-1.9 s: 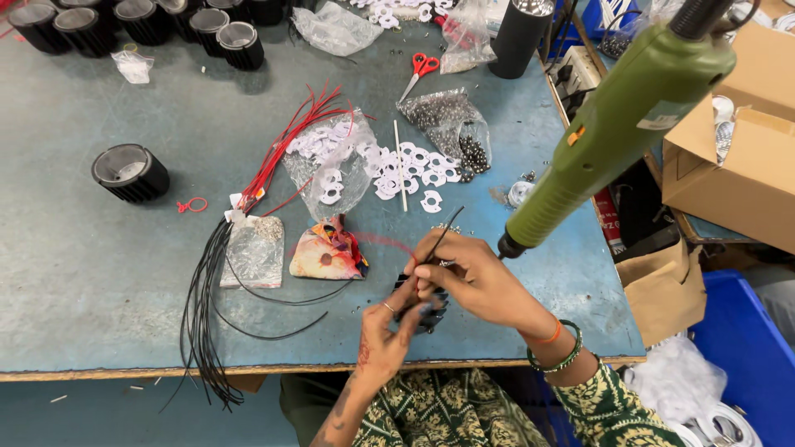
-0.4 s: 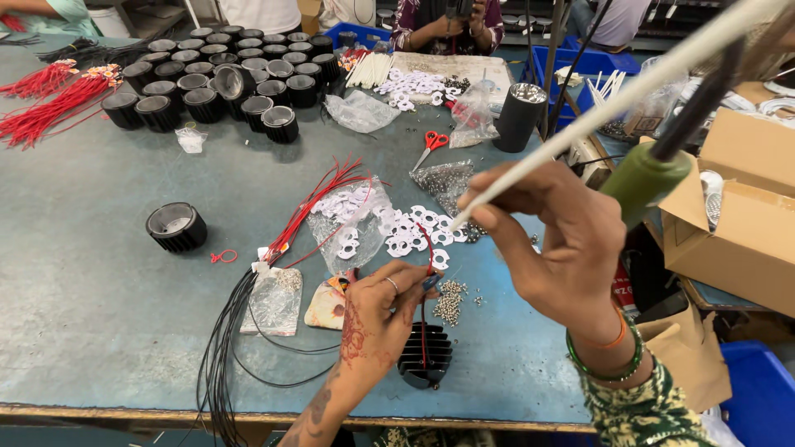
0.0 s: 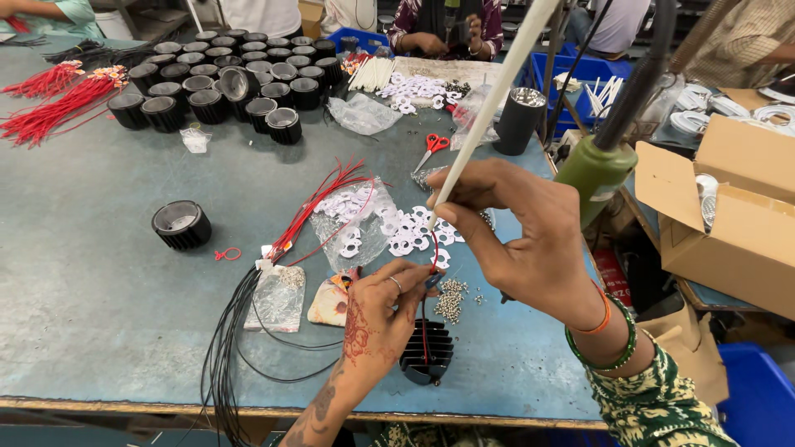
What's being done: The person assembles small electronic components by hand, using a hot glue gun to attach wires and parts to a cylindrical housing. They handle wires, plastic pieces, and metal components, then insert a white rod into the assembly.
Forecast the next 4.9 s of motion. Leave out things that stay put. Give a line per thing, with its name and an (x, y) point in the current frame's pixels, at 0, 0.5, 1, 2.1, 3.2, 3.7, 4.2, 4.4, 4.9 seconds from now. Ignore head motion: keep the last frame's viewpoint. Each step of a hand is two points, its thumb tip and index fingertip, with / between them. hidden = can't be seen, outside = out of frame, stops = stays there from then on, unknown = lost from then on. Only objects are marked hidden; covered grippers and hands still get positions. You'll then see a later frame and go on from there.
white sleeve tube: (492, 106) (428, 113) (478, 153) (579, 187) (462, 292) (437, 323) (418, 332) (420, 335) (434, 301)
red and black lead wires: (434, 271) (423, 274) (418, 321) (427, 306) hidden hidden (380, 278) (385, 282) (424, 214)
left hand: (423, 284)/(432, 269) (412, 283)/(424, 265) (419, 286)/(383, 259) (414, 342)/(426, 325) (419, 366)/(419, 352) (406, 377)/(411, 324) (403, 320)/(409, 295) (405, 315)/(408, 298) (418, 327)/(421, 295)
right hand: (441, 206)/(440, 176) (433, 225)/(437, 205) (435, 270)/(434, 255) (447, 281)/(447, 271) (432, 350)/(427, 341) (423, 375)/(421, 363) (422, 369)/(418, 360) (420, 371)/(417, 360) (420, 361)/(426, 347)

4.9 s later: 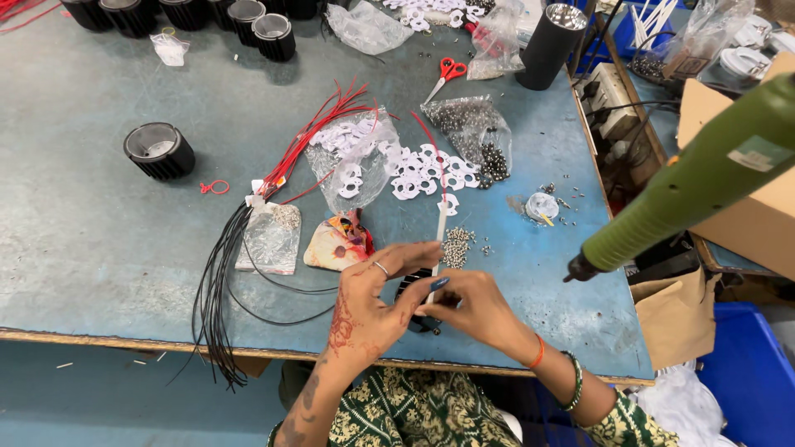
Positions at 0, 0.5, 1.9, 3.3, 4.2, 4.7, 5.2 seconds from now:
black finned lamp housing: (420, 302) (419, 297) (359, 255) (393, 266) (389, 267) (393, 273) (411, 275)
white sleeve tube: (439, 248) (440, 258) hidden (373, 199) (376, 204) (372, 217) (381, 218)
left hand: (426, 282)/(431, 247) (435, 318)/(412, 255) (294, 271)/(320, 243) (332, 305)/(340, 261) (334, 304)/(336, 258) (341, 306)/(337, 259) (360, 314)/(350, 258)
right hand: (422, 311)/(429, 296) (433, 312)/(424, 297) (397, 294)/(397, 285) (402, 309)/(402, 297) (412, 313)/(403, 298) (427, 305)/(416, 293) (431, 285)/(460, 242)

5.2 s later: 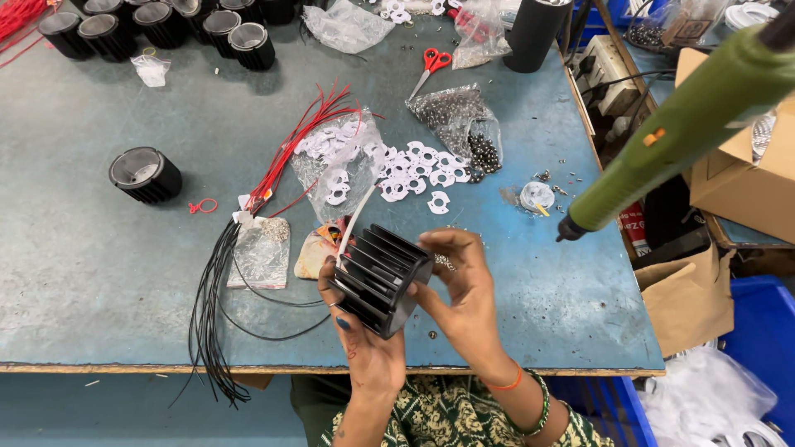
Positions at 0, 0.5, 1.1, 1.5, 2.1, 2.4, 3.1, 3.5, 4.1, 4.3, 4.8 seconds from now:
black finned lamp housing: (379, 279) (386, 279) (379, 277) (381, 281) (383, 282) (379, 284) (434, 294) stops
white sleeve tube: (353, 221) (362, 222) (383, 214) (399, 219) (399, 217) (395, 222) (410, 255) (408, 252) (415, 245) stops
red and black lead wires: hidden hidden hidden (439, 196) (442, 194) (441, 196) (355, 199) (361, 199) (366, 183) (363, 187) (366, 190)
left hand: (334, 322)/(328, 262) (342, 325)/(333, 265) (333, 311)/(335, 266) (334, 317)/(337, 271) (336, 319)/(358, 274) (330, 315)/(357, 272) (450, 333)/(438, 295) (449, 333)/(441, 298) (448, 337)/(448, 298) (450, 331)/(448, 291) (450, 328)/(448, 289)
right hand: (408, 285)/(434, 239) (406, 283)/(417, 243) (396, 281)/(408, 241) (394, 288)/(404, 240) (393, 294)/(403, 244) (392, 300)/(406, 245) (460, 291)/(452, 275) (427, 275)/(432, 268) (426, 266)/(431, 270) (449, 240)/(444, 244) (482, 183)/(476, 176)

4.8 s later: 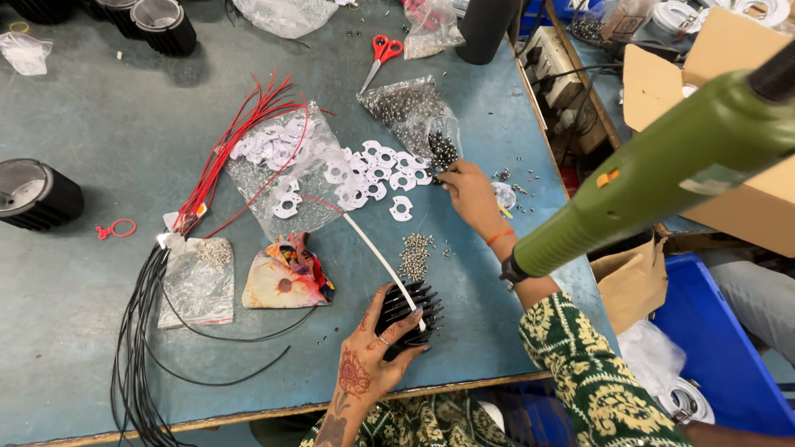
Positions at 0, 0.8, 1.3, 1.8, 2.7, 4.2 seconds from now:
small metal clip: (436, 179) (460, 269) (456, 270) (456, 270) (424, 323) (424, 320)
left hand: (425, 349)/(423, 310) (424, 345)/(421, 306) (424, 347)/(421, 307) (426, 347)/(422, 308) (424, 350)/(423, 307) (416, 334)/(421, 322)
right hand: (445, 184)/(438, 176) (463, 274)/(459, 264) (468, 278)/(463, 271) (462, 278)/(458, 270) (440, 321)/(429, 312) (442, 324)/(449, 299)

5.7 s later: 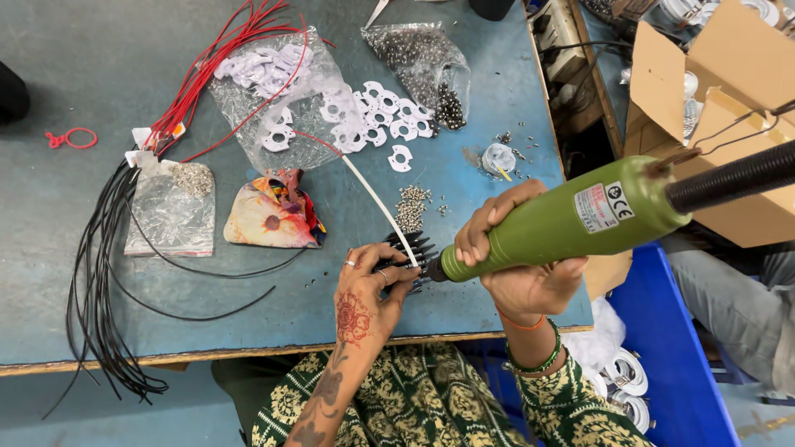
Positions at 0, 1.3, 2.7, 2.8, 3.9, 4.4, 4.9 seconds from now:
black finned lamp housing: (407, 261) (408, 266) (403, 270) (404, 270) (411, 272) (426, 262) (421, 269)
white sleeve tube: (381, 207) (382, 212) (379, 215) (381, 217) (390, 219) (427, 202) (416, 209)
green electric screwdriver: (565, 221) (558, 228) (558, 231) (555, 234) (702, 223) (686, 197) (682, 186)
left hand: (410, 283)/(414, 269) (412, 287)/(415, 274) (417, 300)/(409, 268) (417, 301)/(406, 264) (425, 304)/(410, 242) (419, 293)/(405, 230) unknown
right hand: (590, 269)/(502, 220) (590, 287)/(494, 235) (600, 296)/(499, 237) (595, 296)/(497, 239) (760, 300)/(627, 215) (666, 272)/(647, 203) (625, 272)/(630, 217)

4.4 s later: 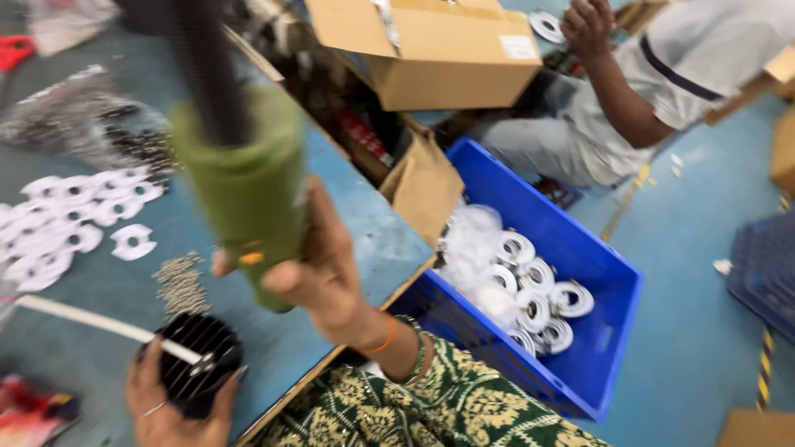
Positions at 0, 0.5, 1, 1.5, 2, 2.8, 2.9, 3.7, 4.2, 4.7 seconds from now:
black finned lamp housing: (196, 360) (193, 371) (190, 383) (156, 404) stops
black finned lamp housing: outside outside outside outside outside outside (132, 436) (205, 404) (217, 398) (125, 426)
white sleeve tube: (109, 325) (100, 342) (91, 360) (25, 396) stops
green electric screwdriver: (248, 192) (211, 197) (192, 243) (207, 208) (182, 126) stops
red and black lead wires: (1, 314) (3, 314) (5, 314) outside stops
small metal clip: (202, 364) (207, 372) (212, 380) stops
right hand: (281, 278)/(263, 202) (255, 299)/(263, 223) (291, 275)/(285, 207) (302, 253)/(308, 193) (300, 227)/(319, 185) (200, 444)/(201, 392) outside/(207, 390) (259, 403)/(261, 348) (270, 397)/(272, 346) (289, 343)/(292, 298)

